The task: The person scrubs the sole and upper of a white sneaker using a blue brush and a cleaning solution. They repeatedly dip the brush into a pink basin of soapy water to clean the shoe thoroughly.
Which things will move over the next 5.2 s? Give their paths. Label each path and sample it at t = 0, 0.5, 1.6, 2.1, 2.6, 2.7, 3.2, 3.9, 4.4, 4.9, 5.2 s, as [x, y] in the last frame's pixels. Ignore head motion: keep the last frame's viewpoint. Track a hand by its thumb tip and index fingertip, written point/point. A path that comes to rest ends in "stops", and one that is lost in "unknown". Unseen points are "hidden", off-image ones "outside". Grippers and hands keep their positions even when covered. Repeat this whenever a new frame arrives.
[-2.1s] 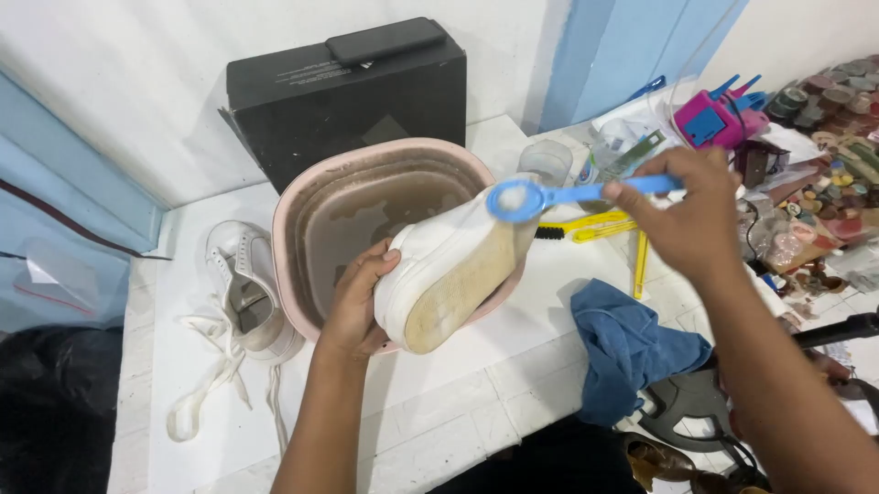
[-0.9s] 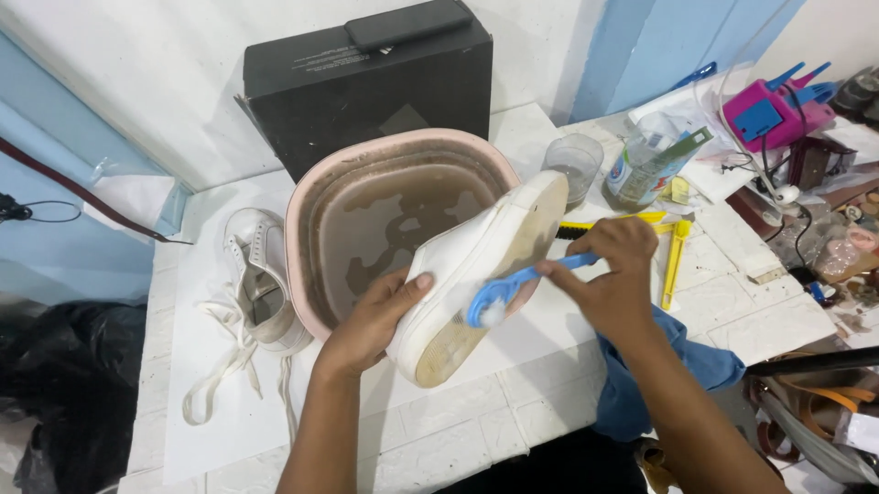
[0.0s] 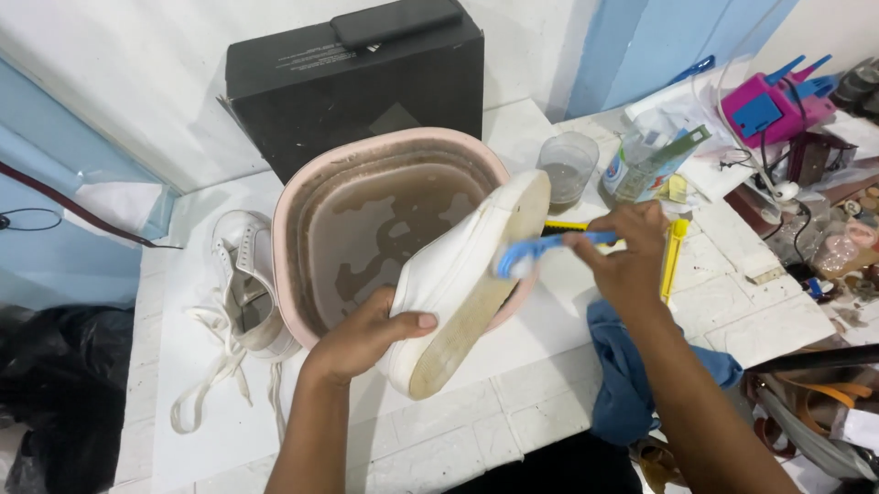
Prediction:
white sneaker with tan sole: [464, 281] [469, 278] [469, 280] [450, 297] [446, 296] [448, 293] [452, 293] [453, 295] [454, 292] [453, 291] [449, 282]
blue long-handled brush: [571, 240] [543, 273] [523, 296] [561, 250] [522, 281] [567, 233] [554, 251] [570, 241] [591, 224] [548, 274] [590, 227]
left hand: [437, 311]/[450, 315] [427, 309]/[447, 318] [434, 304]/[453, 313] [419, 315]/[445, 315] [407, 313]/[429, 328] [407, 311]/[430, 327] [400, 309]/[417, 321] [412, 308]/[430, 323] [406, 307]/[425, 322] [403, 306]/[422, 321] [395, 311]/[414, 311]
right hand: [562, 237]/[589, 237] [532, 265]/[560, 262] [519, 291]/[545, 286] [563, 240]/[577, 247] [524, 287]/[548, 268] [569, 227]/[588, 234] [551, 246]/[579, 248] [575, 238]/[594, 240] [587, 218]/[613, 225] [552, 262]/[570, 269] [591, 220]/[610, 227]

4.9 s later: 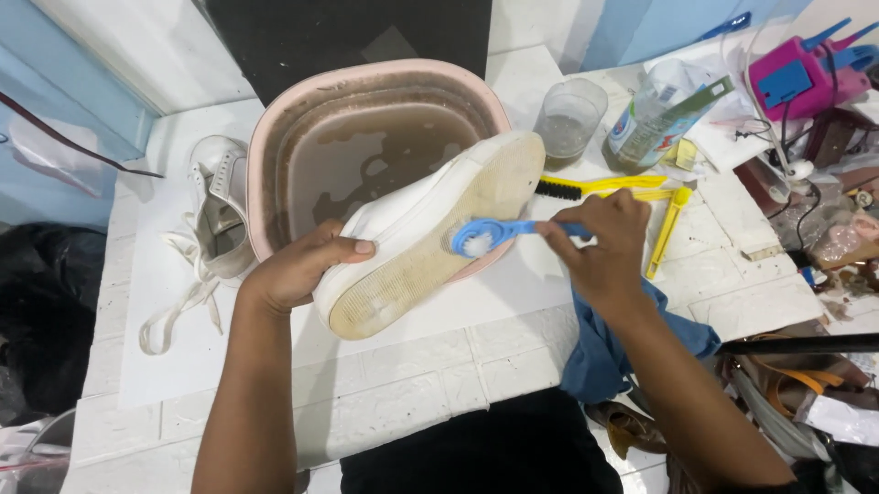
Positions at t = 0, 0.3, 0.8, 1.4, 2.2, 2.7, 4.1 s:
white sneaker with tan sole: [427, 233] [423, 223] [413, 217] [422, 233] stops
blue long-handled brush: [532, 228] [582, 181] [564, 181] [559, 191] [577, 173] [583, 172] [755, 82]
left hand: [371, 243]/[392, 262] [362, 247]/[385, 250] [357, 240]/[374, 245] [367, 243]/[383, 256] [371, 243]/[386, 260] [364, 240]/[375, 258] [368, 243]/[368, 238]
right hand: [537, 215]/[555, 225] [584, 173]/[603, 183] [564, 174]/[587, 178] [557, 187]/[567, 188] [574, 174]/[591, 175] [580, 171]/[598, 175] [774, 80]/[795, 79]

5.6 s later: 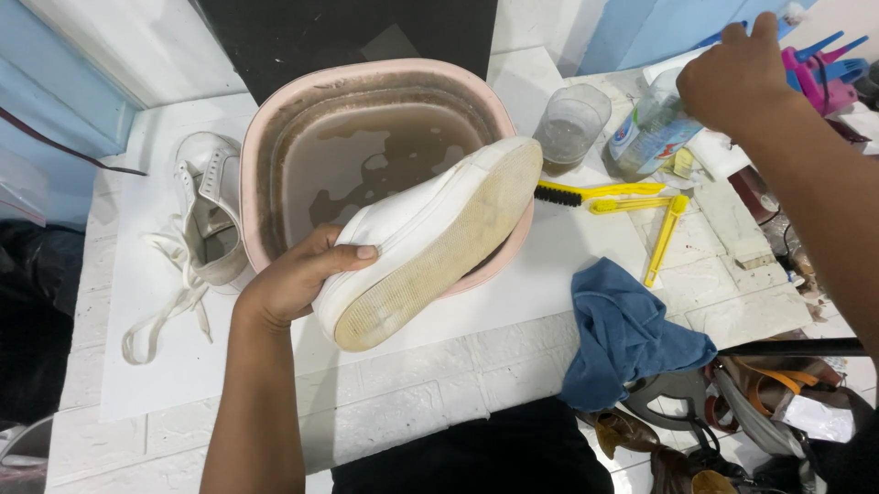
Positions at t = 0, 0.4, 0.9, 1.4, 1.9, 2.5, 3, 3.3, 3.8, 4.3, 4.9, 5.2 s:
blue long-handled brush: [780, 30] [785, 22] [795, 67] [781, 76] [539, 199] [570, 188] [507, 243] [503, 249] [562, 189] [540, 217] [538, 235] [541, 229]
left hand: [375, 253]/[392, 257] [375, 253]/[389, 257] [378, 253]/[397, 264] [372, 250]/[379, 272] [373, 241]/[397, 252] [377, 240]/[403, 248] [372, 242]/[399, 247] [374, 239]/[401, 244] [373, 238]/[401, 244] [375, 239]/[403, 247] [374, 245]/[399, 256] [375, 244]/[396, 258]
right hand: [708, 101]/[720, 109] [705, 95]/[717, 106] [811, 47]/[851, 58] [799, 57]/[836, 84] [538, 199]/[559, 192] [568, 187]/[588, 195] [511, 238]/[530, 238] [508, 246]/[526, 245] [567, 189]/[586, 196] [541, 215]/[563, 212] [544, 234]/[560, 226] [546, 228]/[563, 222]

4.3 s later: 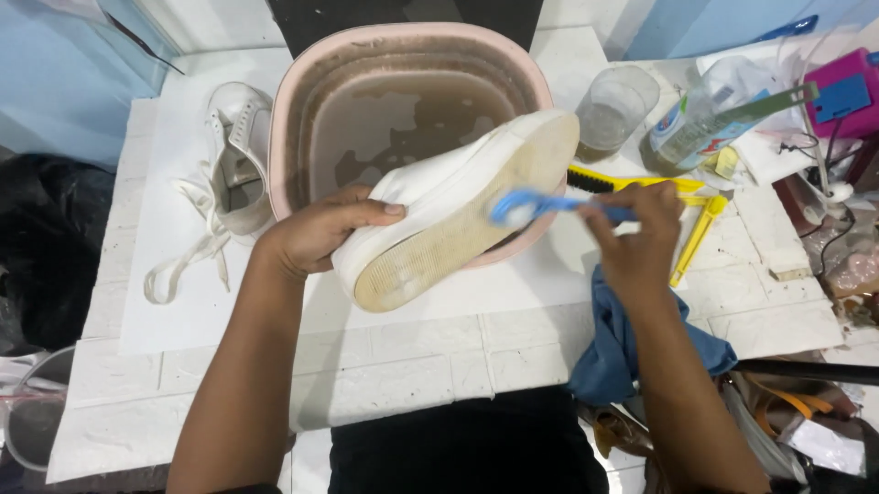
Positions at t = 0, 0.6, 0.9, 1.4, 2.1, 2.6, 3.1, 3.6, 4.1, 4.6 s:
blue long-handled brush: [573, 206] [567, 225] [571, 219] [585, 199] [586, 195] [586, 181] [587, 180] [573, 194] [551, 218] [583, 192]
left hand: [402, 209]/[429, 221] [401, 215]/[424, 230] [402, 213]/[421, 231] [396, 234]/[424, 239] [402, 237]/[433, 229] [403, 235]/[432, 229] [405, 235]/[432, 229] stops
right hand: [574, 203]/[597, 203] [574, 224]/[592, 217] [576, 218]/[595, 214] [593, 198]/[614, 199] [591, 196]/[603, 196] [605, 173]/[610, 180] [610, 168]/[612, 180] [580, 195]/[582, 205] [550, 224]/[543, 225] [599, 182]/[588, 178]

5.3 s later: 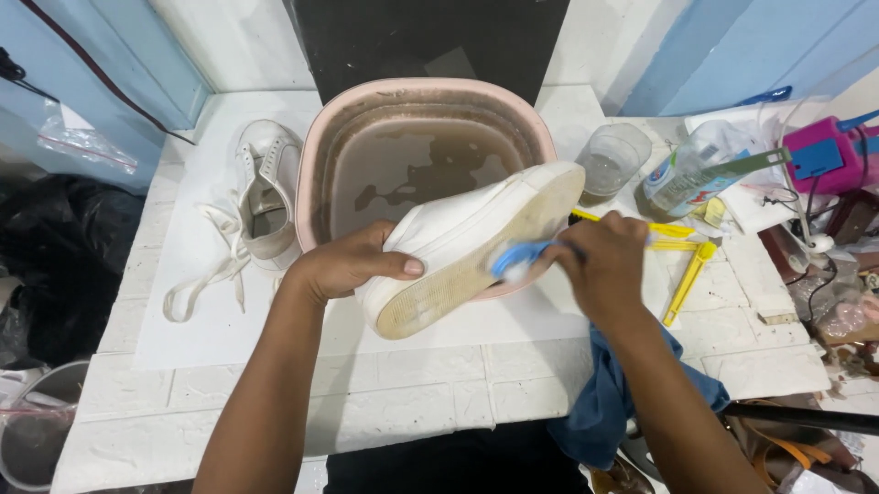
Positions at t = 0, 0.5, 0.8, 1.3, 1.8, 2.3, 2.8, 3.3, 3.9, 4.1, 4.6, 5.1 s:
blue long-handled brush: [543, 250] [614, 201] [594, 208] [558, 236] [609, 193] [543, 242] [593, 201] [560, 238] [553, 254] [610, 207] [606, 212] [586, 223]
right hand: [537, 253]/[559, 242] [609, 200]/[623, 206] [582, 205]/[602, 210] [546, 233]/[564, 235] [603, 189]/[610, 199] [537, 245]/[563, 239] [589, 191]/[598, 205] [559, 239]/[559, 243] [541, 255]/[566, 249] [604, 207]/[622, 213] [603, 209]/[608, 214] [582, 218]/[598, 224]

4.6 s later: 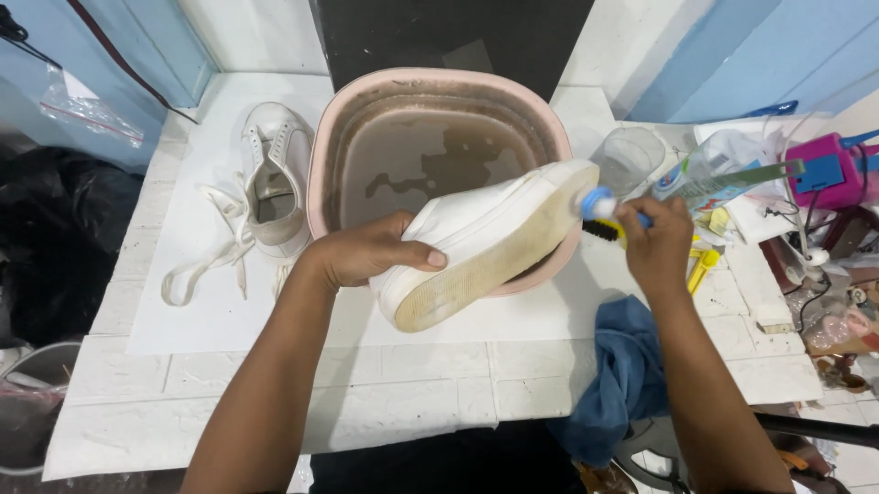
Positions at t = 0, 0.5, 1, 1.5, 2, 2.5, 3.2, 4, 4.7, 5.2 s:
blue long-handled brush: [621, 210] [600, 221] [611, 199] [586, 250] [601, 243] [665, 199] [683, 201] [634, 235] [548, 283] [532, 293]
right hand: [618, 207]/[622, 212] [597, 215]/[612, 222] [609, 194]/[618, 210] [567, 247]/[592, 247] [551, 236]/[627, 277] [628, 181]/[687, 234] [654, 180]/[677, 209] [611, 233]/[629, 234] [524, 287]/[535, 281] [506, 293]/[519, 291]

